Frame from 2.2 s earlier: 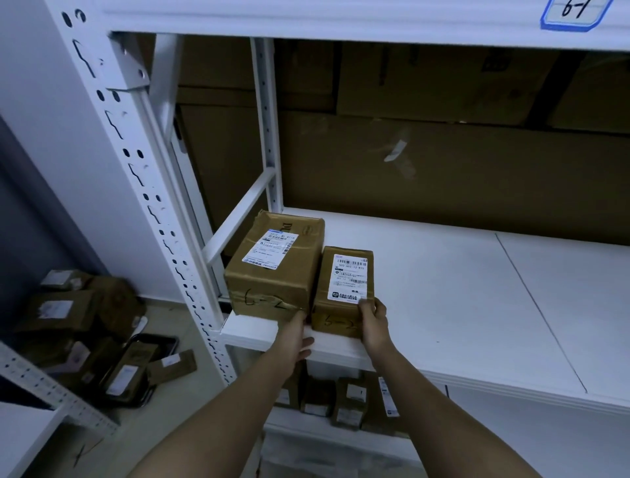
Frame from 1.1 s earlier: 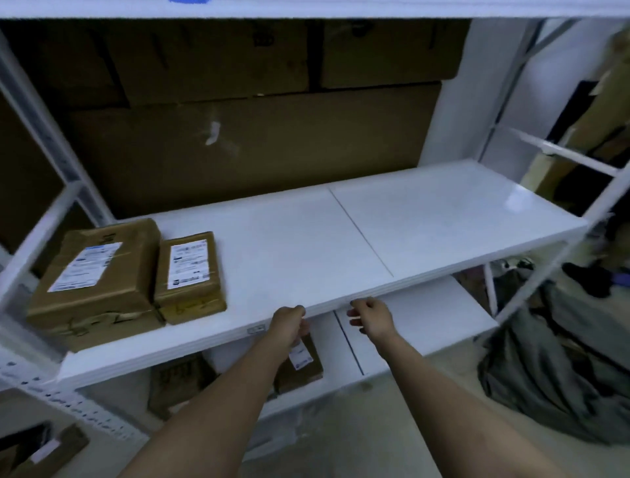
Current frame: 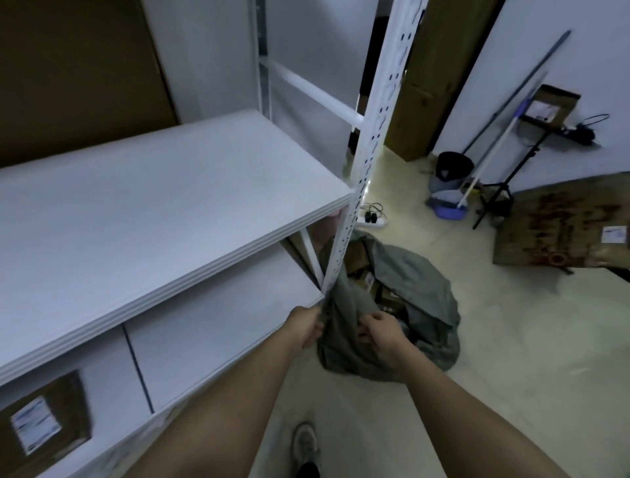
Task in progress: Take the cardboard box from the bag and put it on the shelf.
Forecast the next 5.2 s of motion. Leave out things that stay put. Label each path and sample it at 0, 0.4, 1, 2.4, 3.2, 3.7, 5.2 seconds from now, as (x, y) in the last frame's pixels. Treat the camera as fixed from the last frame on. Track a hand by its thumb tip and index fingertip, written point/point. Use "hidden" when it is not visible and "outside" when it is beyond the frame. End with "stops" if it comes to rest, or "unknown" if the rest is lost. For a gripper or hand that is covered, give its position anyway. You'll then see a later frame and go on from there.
tall cardboard box with 3007 sticker: hidden hidden (384, 265) (350, 289) (407, 264) (430, 236) (381, 261)
gray-green woven sack: (394, 307) (394, 307) (394, 307) (397, 285) (529, 262) stops
left hand: (318, 308)/(321, 319) (358, 259)/(357, 267) (382, 270)/(385, 272) (344, 305)/(334, 297) (402, 277)/(376, 250) (439, 253)/(409, 205) (377, 276)/(328, 257)
right hand: (363, 319)/(361, 325) (396, 265)/(395, 271) (391, 268)/(392, 272) (347, 302)/(350, 281) (411, 273)/(412, 243) (442, 251)/(415, 209) (403, 270)/(375, 215)

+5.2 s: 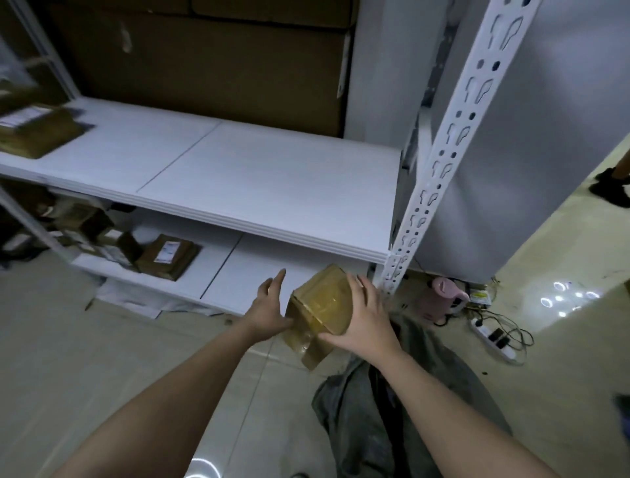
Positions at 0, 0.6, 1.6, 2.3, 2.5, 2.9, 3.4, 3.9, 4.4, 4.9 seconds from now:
tall cardboard box with 3007 sticker: (319, 313) (309, 313) (315, 286) (288, 266) (280, 259) (210, 227) (57, 173) (21, 131) (22, 107) (17, 110)
left hand: (300, 318)/(282, 269) (295, 345)/(298, 273) (262, 335)/(249, 280) (254, 275)/(269, 283) (249, 270)/(254, 255) (176, 239)/(182, 225) (10, 178)/(23, 170) outside outside outside
right hand: (317, 333)/(348, 272) (303, 332)/(312, 272) (347, 279)/(327, 286) (320, 258)/(310, 261) (282, 267)/(300, 245) (203, 248)/(246, 198) (29, 189)/(93, 150) outside/(51, 115) (6, 128)/(50, 97) outside/(42, 109)

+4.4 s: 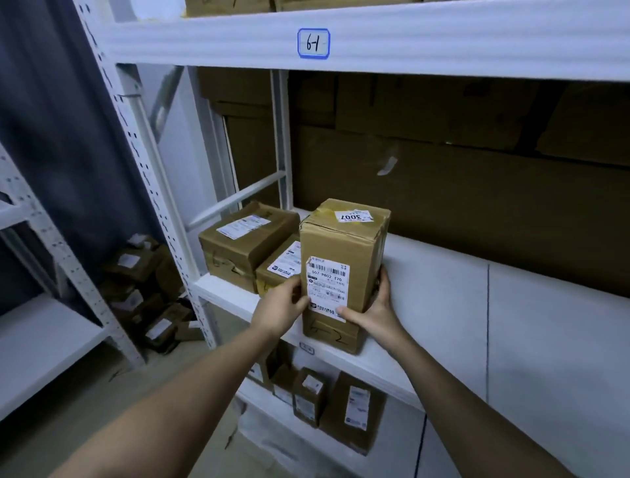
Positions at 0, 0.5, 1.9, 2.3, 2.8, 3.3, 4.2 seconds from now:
left hand: (309, 295)/(309, 280) (295, 293)/(295, 273) (279, 288)/(287, 273) (320, 351)/(319, 352) outside outside outside
right hand: (334, 310)/(379, 263) (310, 309)/(358, 274) (320, 315)/(365, 289) (368, 350)/(367, 341) outside outside unknown

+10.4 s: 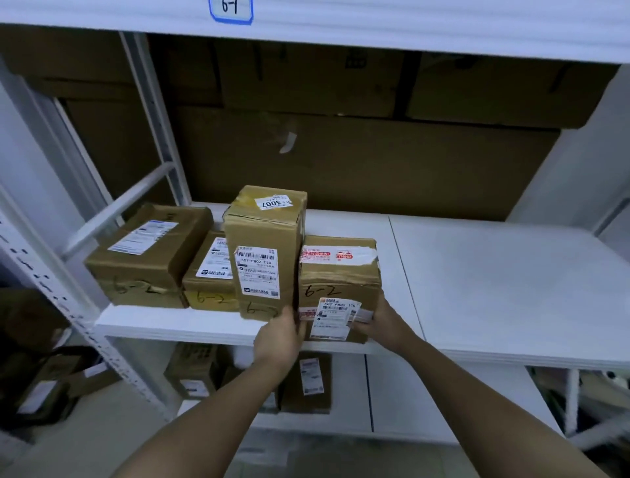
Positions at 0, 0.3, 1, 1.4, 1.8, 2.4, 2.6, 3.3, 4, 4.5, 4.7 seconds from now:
cardboard box with red and white tape: (339, 289) (336, 285) (339, 272) stops
left hand: (303, 315)/(293, 317) (302, 318)/(298, 330) (311, 320)/(305, 321) (305, 323)/(300, 325) (330, 341)/(325, 344) (565, 412)/(560, 425) outside outside outside outside outside
right hand: (339, 322)/(358, 283) (338, 323)/(356, 287) (341, 310)/(359, 278) (345, 309)/(363, 280) (377, 332)/(389, 312) (622, 446)/(618, 446) outside outside outside outside outside

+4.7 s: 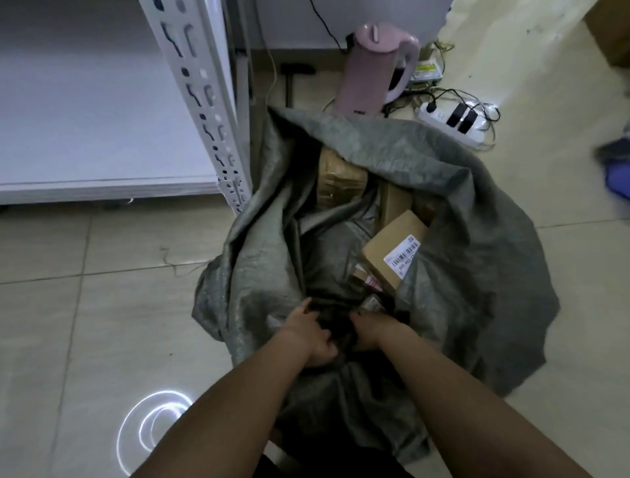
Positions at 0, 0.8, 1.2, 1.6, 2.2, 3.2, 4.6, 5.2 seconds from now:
cardboard box marked 6-3: (370, 306) (333, 319) (347, 240) hidden hidden hidden hidden hidden
gray-green woven sack: (379, 286) (378, 281) (453, 278) hidden hidden hidden hidden hidden
left hand: (336, 339)/(329, 322) (306, 349)/(296, 332) (269, 282)/(235, 236) unknown
right hand: (346, 344)/(349, 315) (319, 338)/(344, 296) (333, 224)/(431, 136) unknown

